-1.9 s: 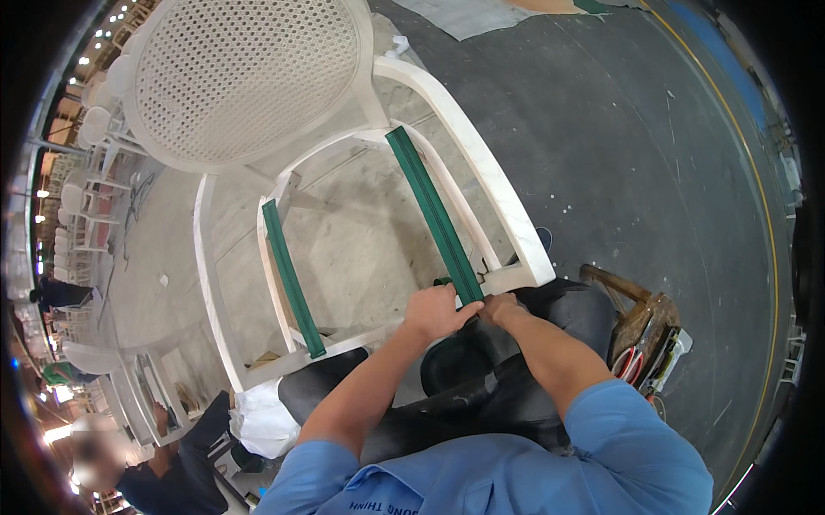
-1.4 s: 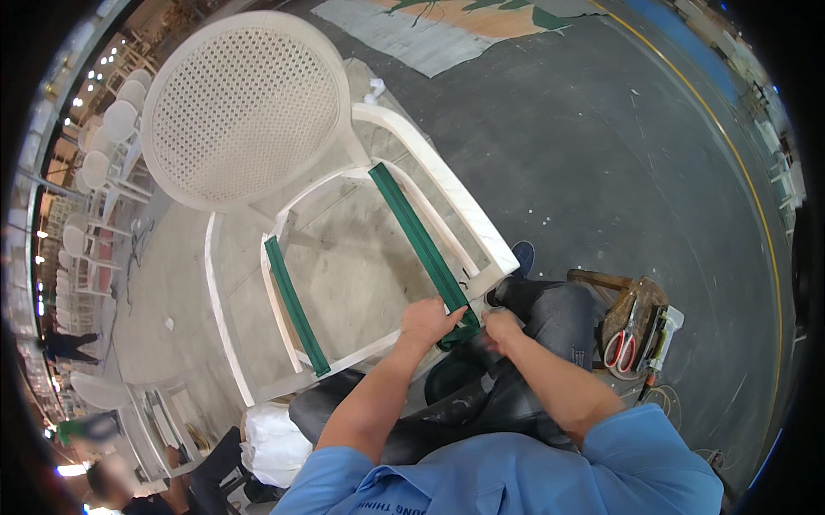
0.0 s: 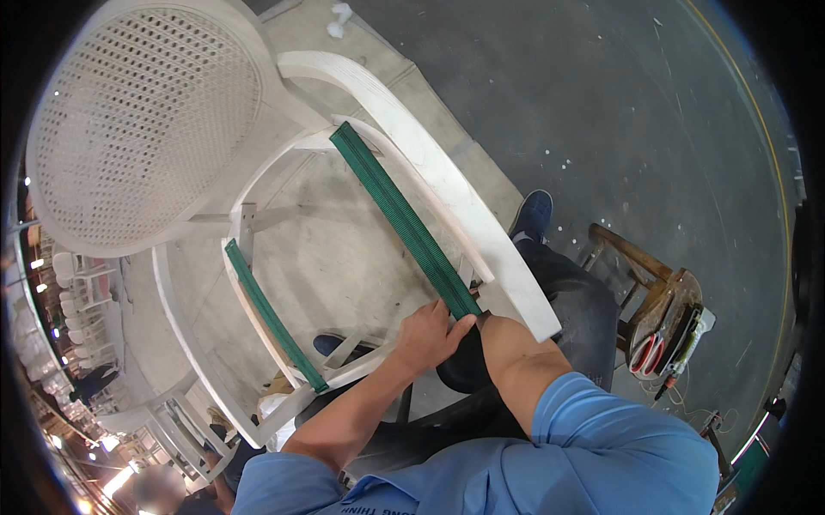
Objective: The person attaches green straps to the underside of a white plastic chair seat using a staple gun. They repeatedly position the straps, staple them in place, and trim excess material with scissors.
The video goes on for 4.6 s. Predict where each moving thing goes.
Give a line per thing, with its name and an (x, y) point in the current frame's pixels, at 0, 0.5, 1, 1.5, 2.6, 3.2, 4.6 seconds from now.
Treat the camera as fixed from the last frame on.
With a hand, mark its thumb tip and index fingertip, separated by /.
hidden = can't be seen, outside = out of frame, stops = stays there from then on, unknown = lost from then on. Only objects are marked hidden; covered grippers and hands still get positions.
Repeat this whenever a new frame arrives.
white cane-back armchair: (264, 193) (276, 181) (260, 181) (264, 173) (254, 174) stops
green webbing strap: (406, 221) (404, 229) (412, 214) (398, 235) (401, 190) (412, 174) (422, 166)
gray pneumatic staple gun: (687, 341) (687, 341) (687, 341) (687, 341) (687, 341) (705, 339) (533, 271)
left hand: (473, 319)/(454, 301) (473, 326)/(450, 311) (457, 326)/(457, 298) (461, 256)/(469, 253) (443, 183)/(458, 182) (449, 185)/(469, 187) (469, 186)/(484, 182)
right hand: (486, 258)/(472, 252) (484, 267)/(471, 262) (480, 261)/(467, 257) (472, 257)/(460, 253) (677, 335)/(672, 328) (699, 347)/(706, 339) (517, 292)/(519, 247)

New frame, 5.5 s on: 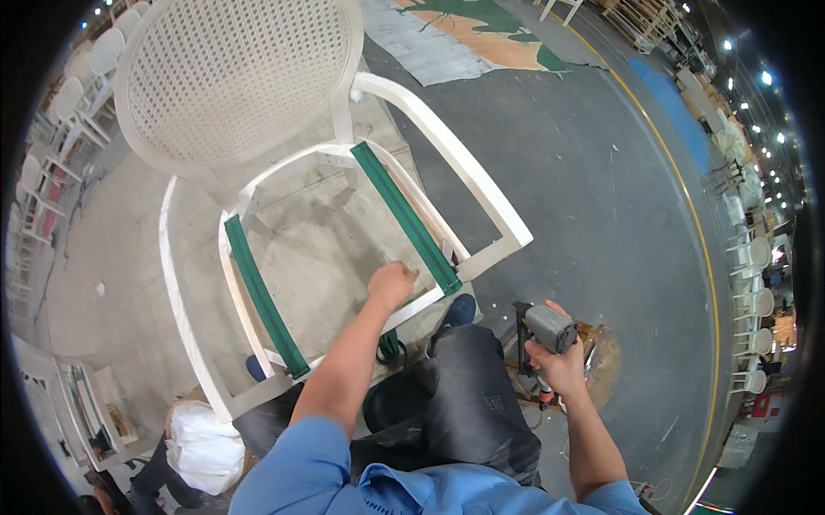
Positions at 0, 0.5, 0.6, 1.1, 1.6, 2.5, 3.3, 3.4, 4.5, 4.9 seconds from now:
green webbing strap: (407, 219) (393, 220) (407, 218) (403, 214) (408, 211) (394, 208) (396, 219) (418, 228) (419, 242) (420, 250)
gray pneumatic staple gun: (544, 335) (538, 345) (546, 342) (488, 292) (482, 290) (564, 322) (607, 374) (620, 381) stops
left hand: (413, 271)/(406, 275) (453, 303)/(434, 290) (458, 321)/(453, 321) (428, 249)/(438, 254) (429, 253)/(438, 253) (417, 250)/(425, 251) (406, 307)/(398, 287) (406, 305)/(397, 285) (404, 291)/(415, 295) (417, 298)/(424, 302)
right hand: (526, 348)/(543, 304) (523, 356)/(538, 314) (527, 352)/(541, 310) (478, 306)/(481, 269) (470, 301)/(474, 265) (557, 311)/(567, 282) (610, 356)/(600, 360) (607, 354)/(598, 362) (570, 395)/(587, 382) (576, 392)/(588, 384)

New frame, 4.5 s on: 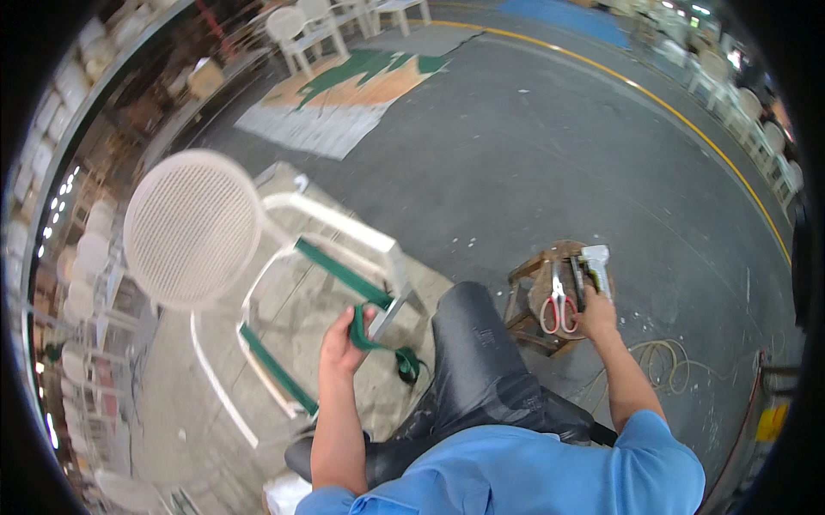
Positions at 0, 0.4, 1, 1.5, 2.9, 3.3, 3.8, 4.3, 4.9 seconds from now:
white cane-back armchair: (258, 277) (258, 277) (258, 277) (258, 277) (258, 277) (266, 278) (270, 297) (276, 293) (276, 293)
long green webbing strap: hidden hidden hidden hidden (352, 365) (388, 372) (387, 361) (316, 355) (336, 379)
red-handled scissors: (558, 304) (558, 304) (474, 279) (416, 301) (437, 312) (574, 301) (559, 302) stops
left hand: (341, 310)/(353, 309) (345, 309)/(355, 309) (336, 303)/(345, 304) (349, 317)/(356, 319) (309, 340)/(316, 337) (355, 346)/(355, 351) (378, 363)/(377, 368) (279, 334)/(294, 341) (337, 382)/(342, 381)
right hand: (570, 316)/(581, 295) (570, 310)/(580, 295) (490, 297)/(474, 264) (436, 312)/(424, 291) (450, 325)/(443, 301) (565, 307)/(576, 287) (554, 300)/(560, 280) (349, 347)/(343, 335) (319, 361)/(323, 368)

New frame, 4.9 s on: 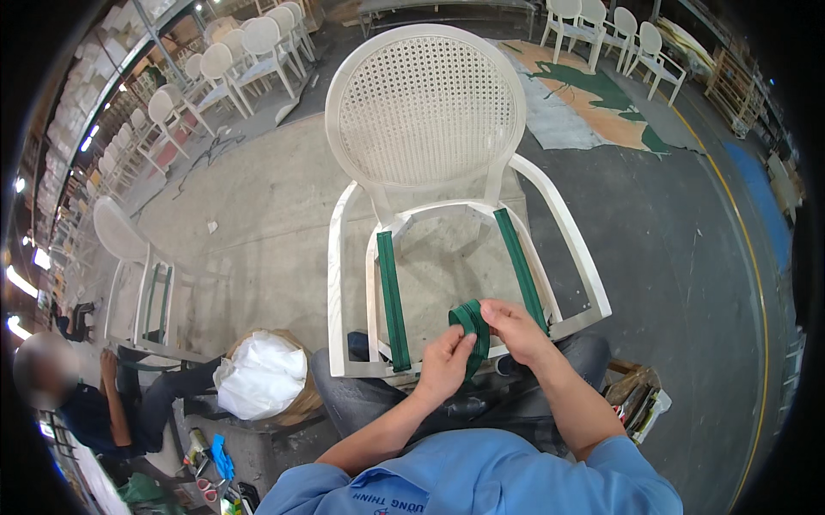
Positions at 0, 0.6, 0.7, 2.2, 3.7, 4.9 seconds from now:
long green webbing strap: (474, 335) (462, 334) (467, 335) (460, 292) (450, 306) (461, 298)
gray pneumatic staple gun: (648, 412) (648, 412) (648, 412) (648, 412) (648, 412) (699, 415)
left hand: (473, 338)/(474, 339) (449, 308)/(456, 311) (458, 315)/(462, 318) (443, 222)/(442, 224) (432, 209)/(431, 220) (444, 205)/(435, 210)
right hand: (480, 312)/(471, 318) (473, 338)/(470, 333) (483, 314)/(485, 300) (452, 217)/(453, 216) (502, 326)/(501, 324) (701, 404)/(705, 403)

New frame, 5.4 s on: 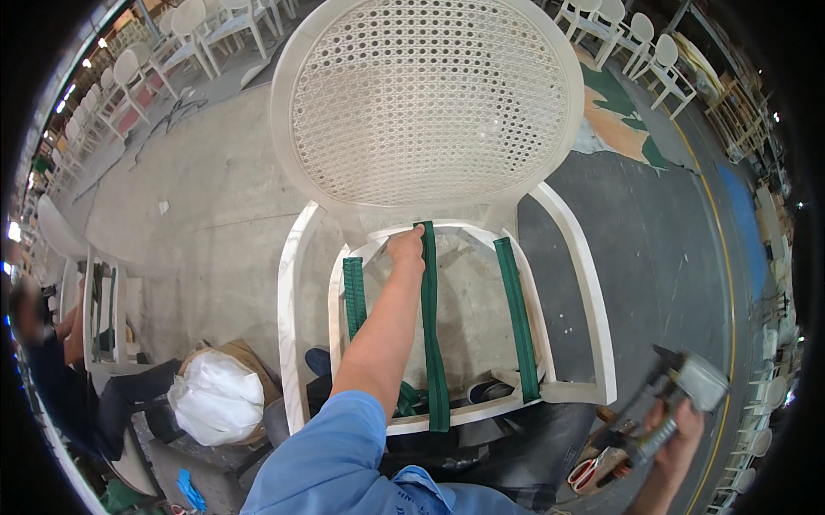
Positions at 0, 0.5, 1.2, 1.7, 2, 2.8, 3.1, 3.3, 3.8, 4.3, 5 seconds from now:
long green webbing strap: (433, 335) (438, 337) (444, 355) (445, 354) (444, 347) (442, 340) (442, 337) (440, 336) (440, 333) (445, 353) (428, 339)
gray pneumatic staple gun: (673, 399) (460, 253) (440, 243) (440, 247) (436, 244) (434, 245) (438, 243) (438, 243) (522, 322) (656, 475) (617, 464)
left hand: (423, 220)/(415, 224) (429, 224)/(427, 231) (431, 225)/(434, 233) (432, 227)/(436, 233) (430, 230)/(436, 233) (430, 234)/(437, 233) (429, 233)/(433, 231) (428, 234)/(433, 232) (440, 274)/(447, 277) (447, 400)/(459, 409) (433, 384)/(442, 386)
right hand: (685, 403)/(674, 385) (454, 248)/(459, 252) (435, 233)/(440, 239) (435, 237)/(441, 242) (431, 238)/(436, 241) (427, 239)/(431, 243) (432, 237)/(436, 241) (433, 238)/(438, 241) (520, 308)/(523, 299) (668, 455)/(658, 455) (632, 445)/(620, 449)

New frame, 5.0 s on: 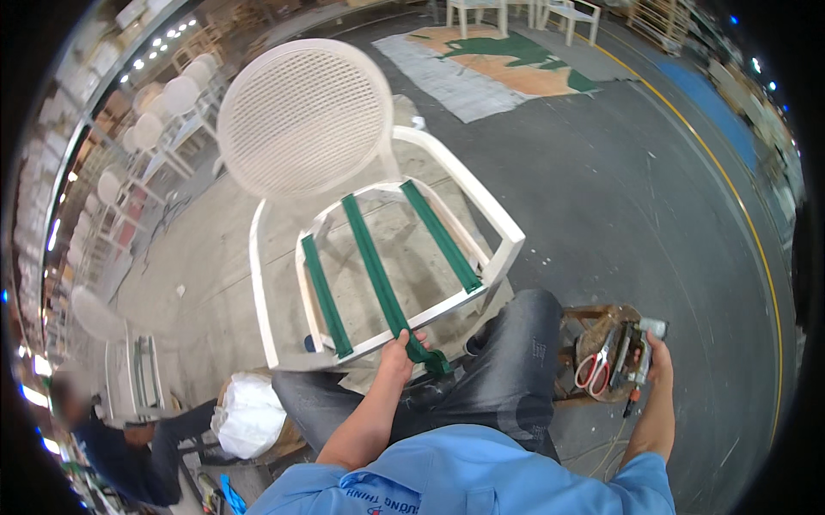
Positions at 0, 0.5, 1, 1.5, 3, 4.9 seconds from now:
long green webbing strap: (384, 290) (399, 290) (394, 299) (399, 286) (383, 274) (400, 285)
left hand: (403, 327)/(415, 329) (430, 341)/(440, 347) (448, 368)/(441, 371) (440, 367)/(428, 368) (419, 335)/(398, 340) (421, 337)/(403, 334)
right hand: (648, 325)/(637, 336) (643, 339)/(652, 348) (441, 328)/(445, 322) (421, 348)/(436, 348) (421, 321)/(409, 326) (441, 349)/(444, 355)

